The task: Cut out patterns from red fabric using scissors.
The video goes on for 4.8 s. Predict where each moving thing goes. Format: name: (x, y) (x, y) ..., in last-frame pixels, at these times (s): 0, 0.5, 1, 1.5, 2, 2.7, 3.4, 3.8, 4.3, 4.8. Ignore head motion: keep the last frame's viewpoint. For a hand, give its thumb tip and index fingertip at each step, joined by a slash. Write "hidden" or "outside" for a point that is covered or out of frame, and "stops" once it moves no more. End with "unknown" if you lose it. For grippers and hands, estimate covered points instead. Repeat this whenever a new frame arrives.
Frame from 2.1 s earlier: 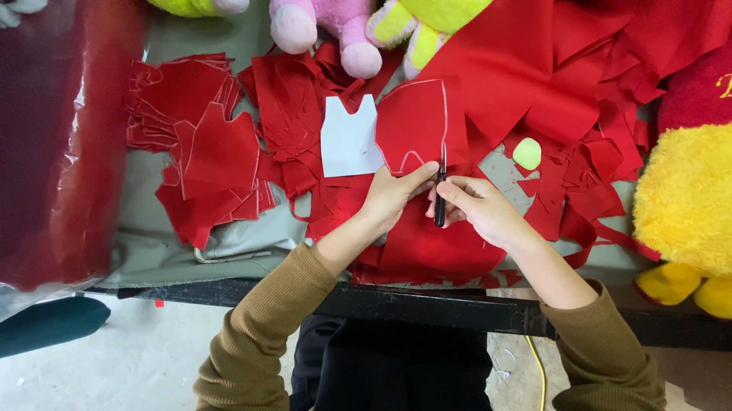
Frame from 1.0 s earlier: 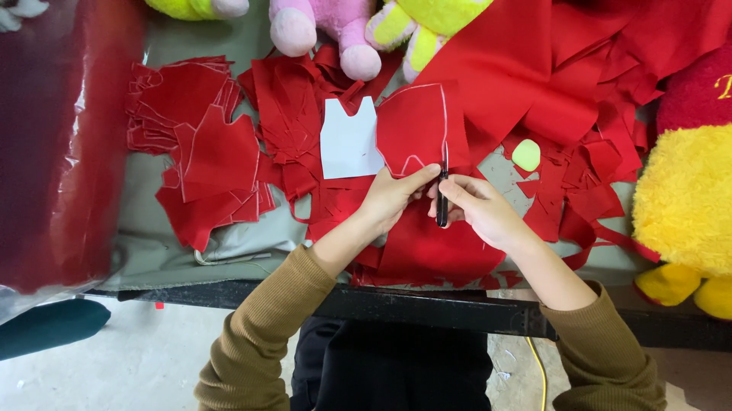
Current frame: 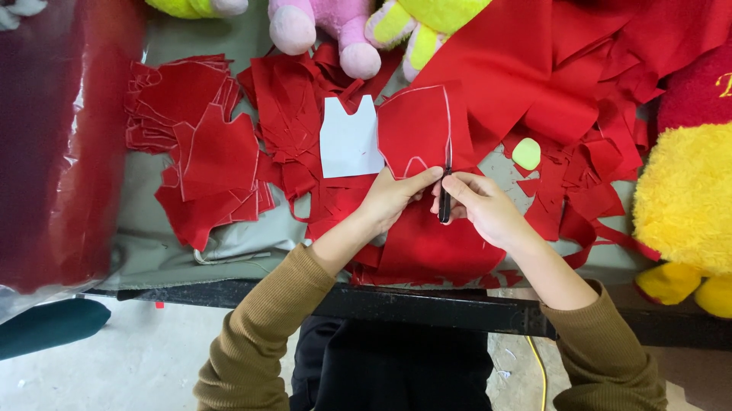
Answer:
black-handled thread snips: (446, 180) (445, 182) (447, 182) (447, 178) (458, 166) stops
red fabric piece with chalk outline: (419, 131) (416, 132) (417, 132) (416, 132) (423, 131) (408, 146) stops
left hand: (447, 168)/(433, 171) (447, 169)/(433, 172) (444, 169)/(431, 173) (445, 172)/(434, 175) (412, 134)/(413, 129) (435, 165)/(421, 142) (438, 164)/(416, 144) (439, 166)/(419, 147) stops
right hand: (446, 179)/(434, 192) (444, 180)/(433, 194) (445, 180)/(434, 193) (444, 177)/(433, 189) (453, 170)/(448, 184) (459, 172)/(446, 189) (459, 172)/(446, 187) (458, 171)/(451, 191) (460, 171)/(457, 191) (460, 171)/(457, 189)

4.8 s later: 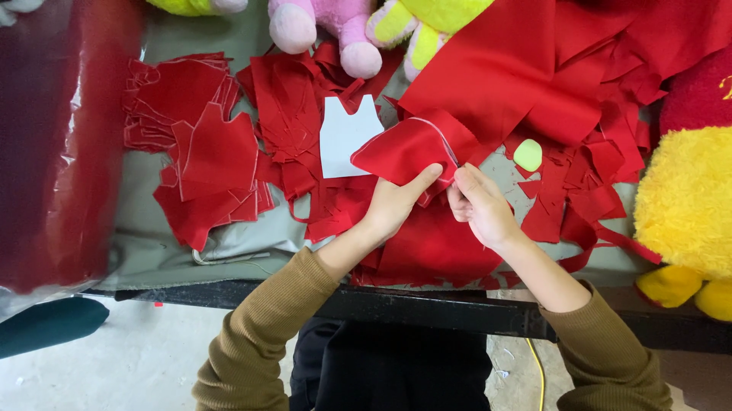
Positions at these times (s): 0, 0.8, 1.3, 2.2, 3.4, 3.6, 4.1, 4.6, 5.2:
red fabric piece with chalk outline: (408, 151) (411, 154) (411, 156) (413, 160) (420, 158) (420, 158) (419, 157) (419, 158) (415, 166)
left hand: (441, 171)/(423, 149) (449, 171)/(432, 154) (452, 170)/(432, 159) (465, 174)/(442, 169) (461, 185)/(440, 169) (461, 186)/(441, 167) (458, 185)/(440, 166) (458, 188)/(439, 165) (368, 134)/(406, 127)
right hand: (461, 170)/(458, 189) (463, 171)/(461, 191) (461, 171)/(463, 191) (467, 166)/(465, 191) (474, 163)/(477, 204) (472, 164)/(476, 204) (472, 167)/(474, 200) (472, 165)/(475, 198) (470, 174)/(471, 198)

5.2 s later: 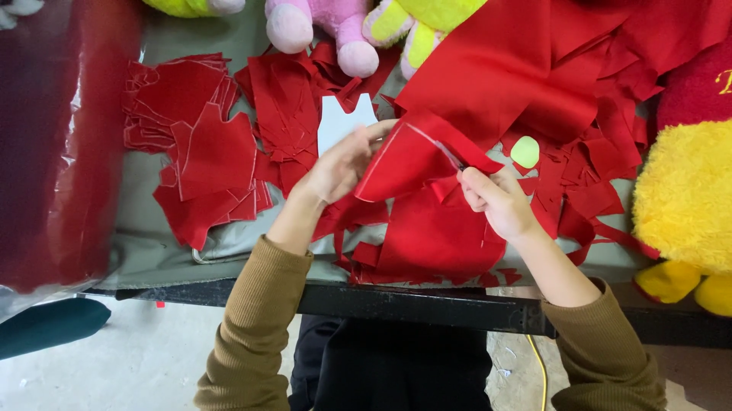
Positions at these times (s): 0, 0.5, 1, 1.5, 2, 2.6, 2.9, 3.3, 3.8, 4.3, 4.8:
black-handled thread snips: (461, 168) (454, 181) (449, 183) (445, 181) (445, 180) (445, 180) (442, 181) (442, 182) (445, 183) stops
red fabric piece with chalk outline: (412, 163) (414, 182) (415, 183) (416, 185) (415, 185) (417, 186) (417, 189) (418, 191) (418, 193) stops
left hand: (364, 132)/(403, 124) (420, 165)/(419, 154) (423, 165)/(423, 161) (425, 172)/(421, 165) (426, 171)/(420, 164) (428, 172)/(423, 166) (431, 181)/(426, 175) (433, 181)/(428, 175) (431, 176)/(431, 170) (432, 183)/(436, 175) (423, 182)/(432, 141)
right hand: (466, 171)/(468, 195) (459, 180)/(460, 200) (443, 178)/(444, 177) (443, 175)/(436, 175) (445, 175)/(439, 175) (445, 175)/(442, 179) (444, 179)/(441, 178) (445, 180)/(439, 174) (450, 183)/(446, 177) (455, 191)/(452, 183) (455, 189)/(466, 198)

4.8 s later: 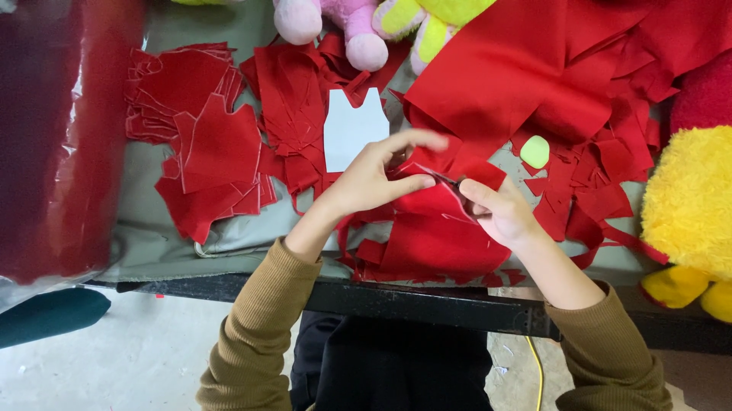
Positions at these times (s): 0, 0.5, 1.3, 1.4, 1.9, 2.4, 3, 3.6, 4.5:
black-handled thread snips: (456, 186) (453, 189) (457, 188) (456, 188) (454, 191) (452, 192) (451, 194) (446, 197) (485, 158)
red fabric piece with chalk outline: (431, 198) (429, 204) (433, 203) (436, 206) (435, 209) (437, 212) (439, 213) (435, 220) (440, 190)
left hand: (435, 181)/(446, 139) (434, 189)/(428, 174) (439, 184)/(443, 169) (439, 186)/(444, 175) (439, 192)/(445, 182) (441, 198)/(447, 185) (441, 196)/(447, 185) (437, 201)/(443, 194) (435, 168)/(440, 154)
right hand: (464, 189)/(476, 198) (459, 188)/(466, 211) (464, 188)/(479, 210) (461, 190)/(478, 211) (458, 193)/(465, 216) (462, 193)/(468, 220) (459, 195)/(457, 216) (457, 198)/(457, 219) (494, 157)/(479, 179)

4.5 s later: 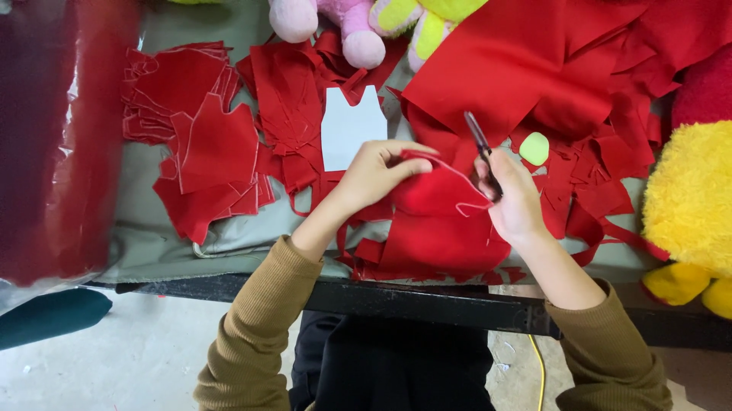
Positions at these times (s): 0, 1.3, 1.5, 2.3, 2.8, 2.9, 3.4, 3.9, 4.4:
black-handled thread snips: (484, 154) (532, 135) (522, 140) (440, 185) (446, 177) stops
red fabric piece with chalk outline: (439, 187) (452, 151) (450, 166) (399, 131) (409, 136) stops
left hand: (434, 165)/(439, 151) (406, 137)/(427, 153) (458, 186)/(458, 178) (416, 143)/(419, 154) (430, 154)/(430, 159) (432, 156)/(432, 158) (434, 156)/(432, 157) (435, 157)/(430, 153) (434, 158)/(428, 150)
right hand: (493, 153)/(478, 175) (497, 153)/(520, 154) (488, 154)/(509, 156) (440, 186)/(425, 200) (449, 179)/(433, 192) (447, 180)/(432, 191) (447, 181)/(433, 195) stops

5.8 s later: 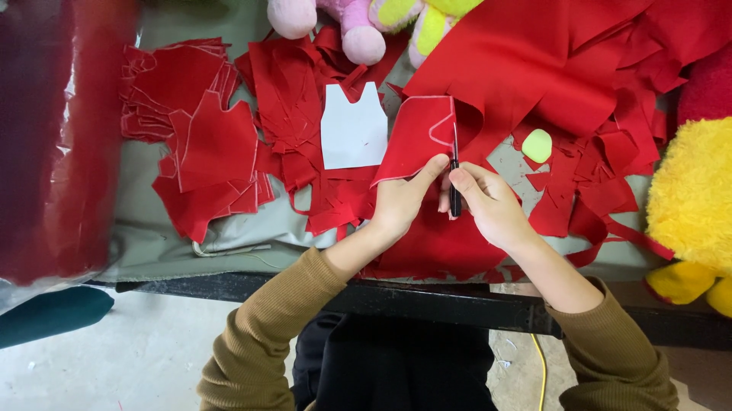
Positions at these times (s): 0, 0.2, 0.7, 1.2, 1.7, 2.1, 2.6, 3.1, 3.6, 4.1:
black-handled thread snips: (455, 170) (456, 170) (463, 164) (463, 166) (465, 165) (471, 159) (472, 159) (478, 155) stops
red fabric piece with chalk outline: (419, 137) (419, 137) (428, 139) (428, 140) (431, 142) (436, 144) (437, 144) (440, 146) (436, 143) (399, 128)
left hand: (445, 161)/(438, 156) (444, 164)/(440, 160) (450, 164)/(448, 164) (450, 165)/(445, 163) (459, 168)/(456, 170) (463, 168)/(455, 169) (459, 168)/(453, 163) (468, 173)/(459, 160) (459, 168)/(446, 149) (420, 150)/(425, 150)
right hand: (456, 170)/(439, 185) (455, 169)/(438, 185) (463, 163)/(447, 180) (464, 164)/(449, 184) (464, 162)/(450, 180) (472, 161)/(457, 176) (474, 160)/(458, 177) (480, 155)/(467, 176) (490, 149)/(472, 165) (489, 153)/(465, 166)

